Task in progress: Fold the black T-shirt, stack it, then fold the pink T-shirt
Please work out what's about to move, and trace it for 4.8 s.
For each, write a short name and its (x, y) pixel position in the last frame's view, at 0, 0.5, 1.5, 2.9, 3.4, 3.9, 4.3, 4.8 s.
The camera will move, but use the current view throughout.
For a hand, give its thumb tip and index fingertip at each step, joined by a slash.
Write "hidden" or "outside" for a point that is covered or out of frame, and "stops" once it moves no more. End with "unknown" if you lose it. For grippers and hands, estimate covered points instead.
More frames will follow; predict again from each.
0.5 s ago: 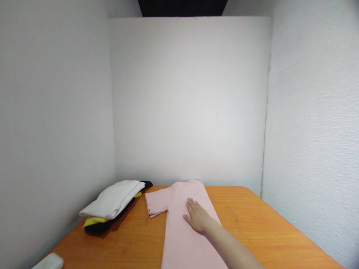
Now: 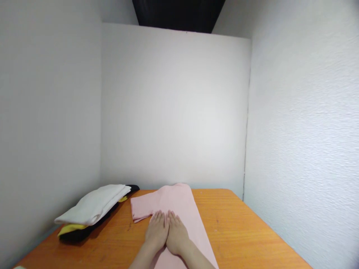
pink T-shirt: (178, 224) (178, 224) (178, 224) (178, 224) (178, 224) (178, 224) (173, 209) (174, 213)
left hand: (168, 221)/(164, 214) (165, 224)/(160, 213) (170, 245)/(165, 229) unknown
right hand: (167, 231)/(167, 215) (186, 221)/(192, 209) unknown

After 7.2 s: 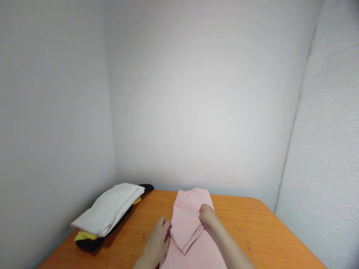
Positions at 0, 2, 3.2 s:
right hand: (202, 215)/(199, 212) (173, 204)/(175, 196) outside/(208, 259)

